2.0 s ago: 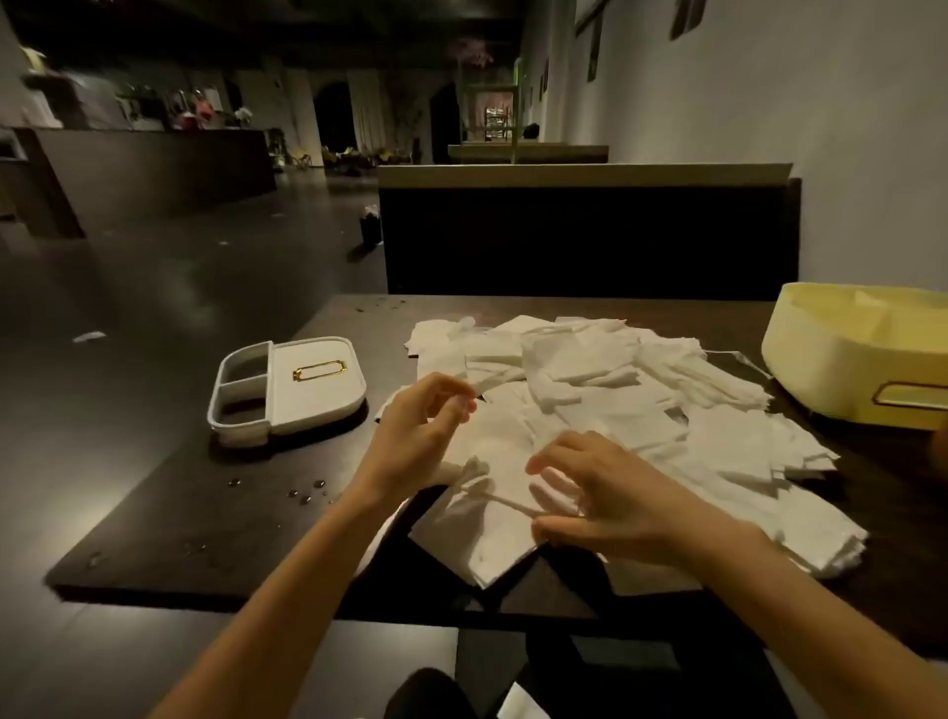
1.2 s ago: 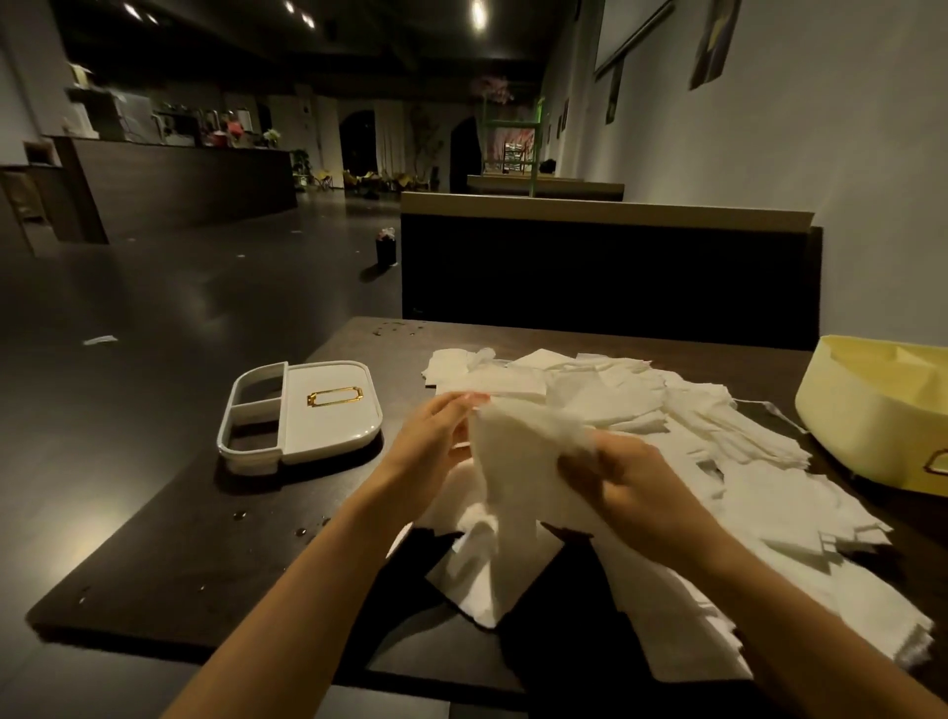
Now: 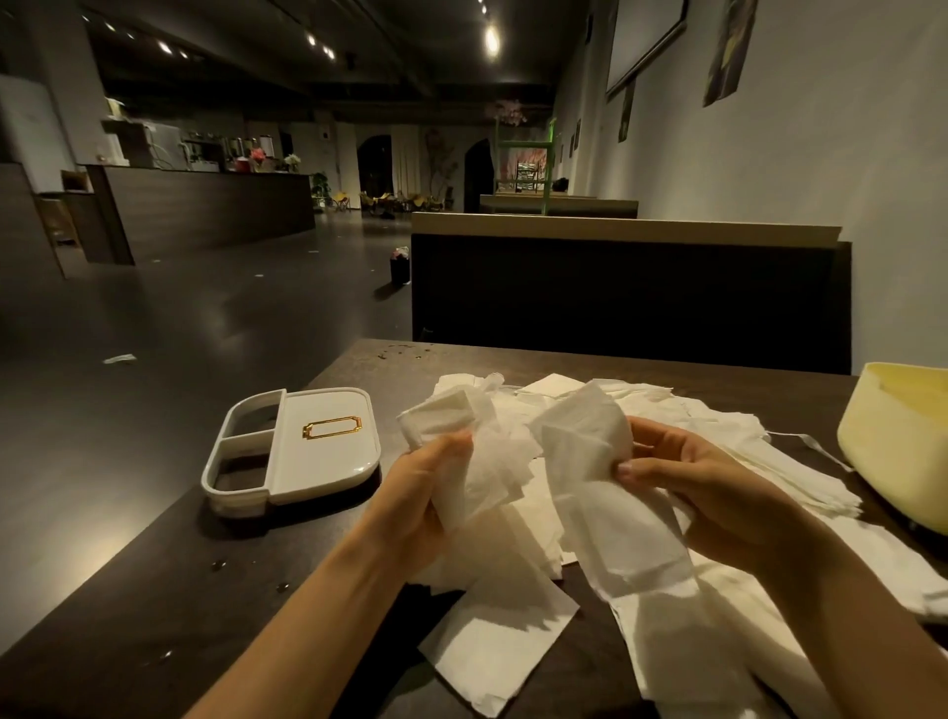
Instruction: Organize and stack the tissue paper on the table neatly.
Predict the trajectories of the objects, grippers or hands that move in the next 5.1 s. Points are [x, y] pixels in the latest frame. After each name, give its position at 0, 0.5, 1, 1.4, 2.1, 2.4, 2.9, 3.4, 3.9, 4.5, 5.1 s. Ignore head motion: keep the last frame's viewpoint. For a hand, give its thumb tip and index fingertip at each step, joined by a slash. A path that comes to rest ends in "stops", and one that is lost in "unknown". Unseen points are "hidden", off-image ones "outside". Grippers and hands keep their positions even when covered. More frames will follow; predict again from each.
stack of white tissues: [477, 463] [538, 482] [529, 495] [525, 498] [529, 503] [531, 504] [533, 511] [542, 512] [535, 509] [541, 518] [526, 515]
left hand: [480, 433]/[493, 415] [524, 451]/[557, 451] [524, 453]/[547, 450] [493, 439]/[538, 448] [499, 437]/[548, 461] [517, 447]/[549, 470] [531, 471]/[557, 474] [521, 444]/[563, 460] [525, 469]/[564, 466] [539, 484]/[565, 475] [528, 473]/[555, 476]
right hand: [639, 492]/[583, 441] [558, 459]/[560, 414] [534, 482]/[545, 430] [542, 512]/[538, 452] [538, 525]/[529, 462] [558, 480]/[547, 482] [556, 471]/[549, 459] [564, 459]/[567, 470] [571, 458]/[568, 469] [574, 457]/[574, 449] [546, 503]/[562, 506]

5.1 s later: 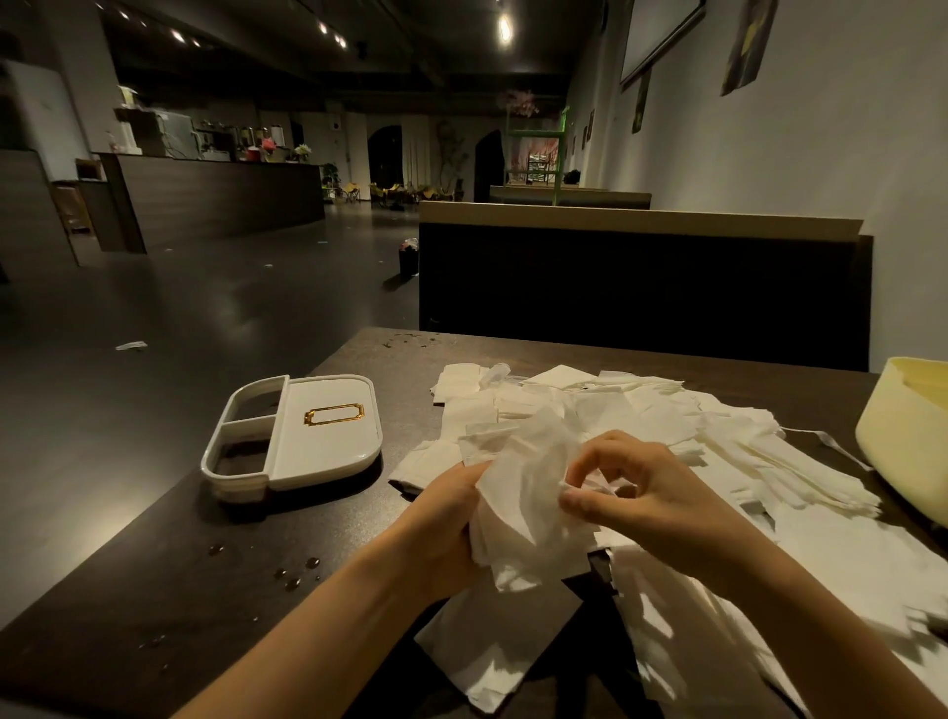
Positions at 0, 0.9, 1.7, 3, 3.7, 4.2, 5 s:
stack of white tissues: [529, 507] [543, 499] [549, 508] [553, 516] [553, 522] [445, 427] [442, 428]
folded white tissue: [496, 642] [496, 642] [496, 642] [496, 642] [496, 642] [496, 642] [534, 517]
left hand: [532, 464]/[560, 468] [523, 457]/[550, 449] [549, 464]/[566, 455] [566, 514]/[570, 456] [530, 429]/[574, 460] [443, 404]/[461, 400] [429, 403]/[438, 389]
right hand: [549, 495]/[566, 498] [652, 398]/[645, 370] [573, 446]/[584, 369] [575, 447]/[581, 447] [559, 441]/[554, 431] [519, 589]/[504, 545] [556, 488]/[551, 487]

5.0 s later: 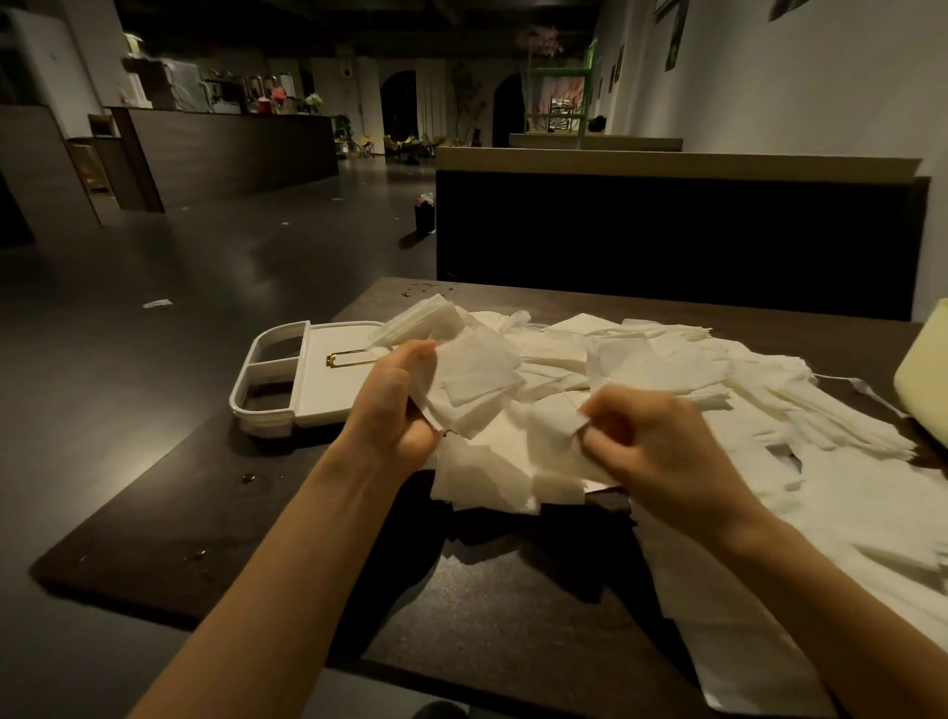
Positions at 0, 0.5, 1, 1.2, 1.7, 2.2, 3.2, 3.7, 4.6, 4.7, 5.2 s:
stack of white tissues: [462, 366] [460, 369] [430, 361] [436, 365] [509, 421] [553, 428] [563, 433] [526, 419] [548, 445] [559, 457] [592, 390]
folded white tissue: [555, 449] [530, 467] [564, 398] [591, 411] [610, 372] [564, 422] [572, 399] hidden hidden hidden hidden
folded white tissue bundle: [726, 623] [726, 623] [726, 623] [726, 623] [726, 623] [726, 623] [726, 623] [726, 623] [726, 623] [711, 583] [724, 490]
left hand: [449, 341]/[459, 327] [442, 338]/[446, 327] [409, 332]/[419, 318] [416, 337]/[424, 321] [497, 384]/[523, 375] [551, 384]/[569, 390] [559, 414]/[589, 407] [534, 396]/[549, 391] [555, 419]/[574, 410] [571, 438]/[586, 426] [607, 350]/[612, 349]
right hand: [577, 425]/[572, 424] [515, 494]/[507, 425] [587, 382]/[589, 413] [613, 395]/[606, 406] [623, 368]/[607, 355] [567, 397]/[547, 376] [599, 435]/[569, 377] [619, 382]/[612, 334] [722, 669]/[669, 565] [719, 630]/[677, 570] [746, 393]/[730, 395]

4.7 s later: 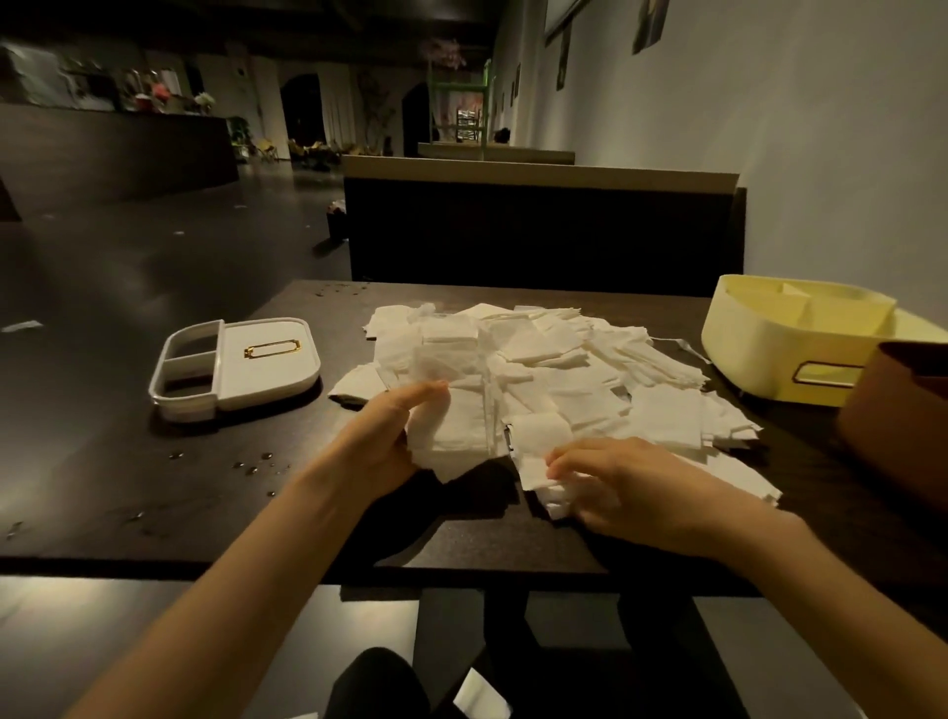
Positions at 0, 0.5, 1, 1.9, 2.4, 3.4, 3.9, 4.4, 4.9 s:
stack of white tissues: [449, 403] [473, 352] [503, 373] [517, 375] [519, 378] [503, 370] [493, 366] [492, 341] [505, 433]
folded white tissue bundle: [545, 464] [543, 400] [512, 363] hidden hidden hidden hidden hidden hidden
left hand: [455, 386]/[469, 379] [481, 319]/[487, 319] [489, 347]/[521, 350] [518, 345]/[530, 337] [524, 363]/[531, 351] [508, 352]/[519, 347] [496, 311]/[512, 328] [493, 303]/[490, 302] [485, 450]/[483, 398]
right hand: [561, 504]/[535, 472] [564, 335]/[555, 338] [510, 307]/[502, 301] [536, 308]/[533, 294] [560, 299]/[562, 276] [559, 282]/[545, 281] [496, 329]/[493, 338] [503, 361]/[502, 338] [519, 448]/[522, 399]

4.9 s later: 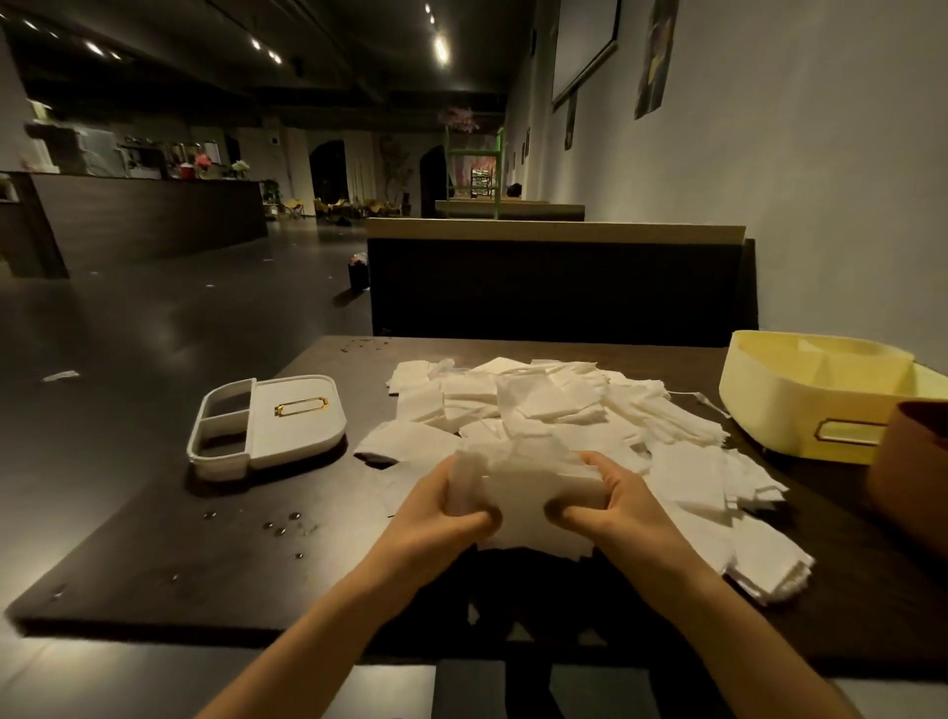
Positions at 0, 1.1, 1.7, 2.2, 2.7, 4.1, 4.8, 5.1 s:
stack of white tissues: [526, 497] [525, 506] [524, 514] [522, 518] [522, 502] [527, 496] [553, 482] [684, 442]
left hand: [506, 515]/[504, 462] [483, 436]/[492, 436] [495, 437]/[497, 444] [502, 430]/[514, 451] [516, 504]/[507, 463] [482, 439]/[505, 442] [543, 467]/[539, 447] [673, 422]/[644, 427]
right hand: [540, 512]/[541, 462] [566, 441]/[570, 444] [557, 429]/[562, 442] [568, 424]/[557, 437] [541, 481]/[543, 449] [570, 431]/[566, 441] [577, 414]/[577, 450] [673, 432]/[667, 429]

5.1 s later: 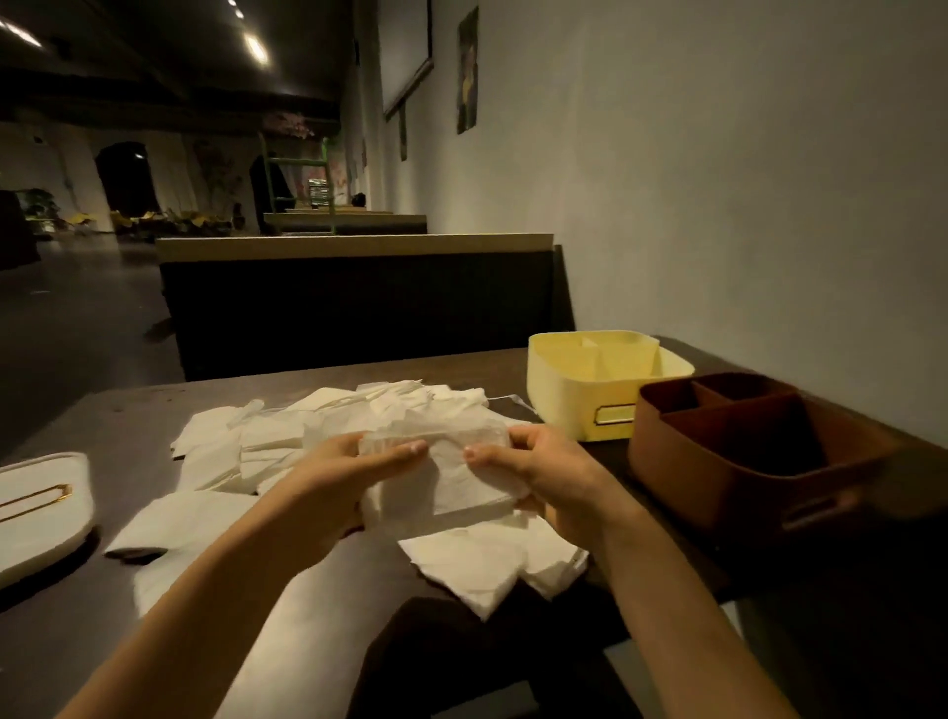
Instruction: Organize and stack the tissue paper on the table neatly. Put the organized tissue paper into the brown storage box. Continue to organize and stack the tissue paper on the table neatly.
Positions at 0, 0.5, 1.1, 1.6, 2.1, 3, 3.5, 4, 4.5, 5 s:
stack of white tissues: [440, 477] [776, 368] [746, 421] [761, 466] [742, 522] [762, 524] stops
small wad of white tissues: [552, 557] [552, 557] [552, 557] [552, 557] [552, 557] [552, 557] [557, 553] [541, 505] [510, 477] [433, 501]
left hand: [437, 454]/[433, 454] [742, 367]/[741, 370] [712, 413]/[672, 406] [702, 471]/[680, 466] [701, 464]/[682, 455] [494, 423]/[500, 416] [413, 519]/[423, 507] [417, 513]/[425, 503] [386, 483]/[410, 488] [428, 489]/[443, 473]
right hand: [459, 455]/[460, 449] [777, 352]/[756, 362] [763, 422]/[761, 430] [763, 478]/[775, 487] [749, 489]/[753, 488] [545, 481]/[542, 467] [559, 569]/[528, 543] [553, 476]/[555, 468] [526, 420]/[523, 416] [443, 436]/[433, 438]

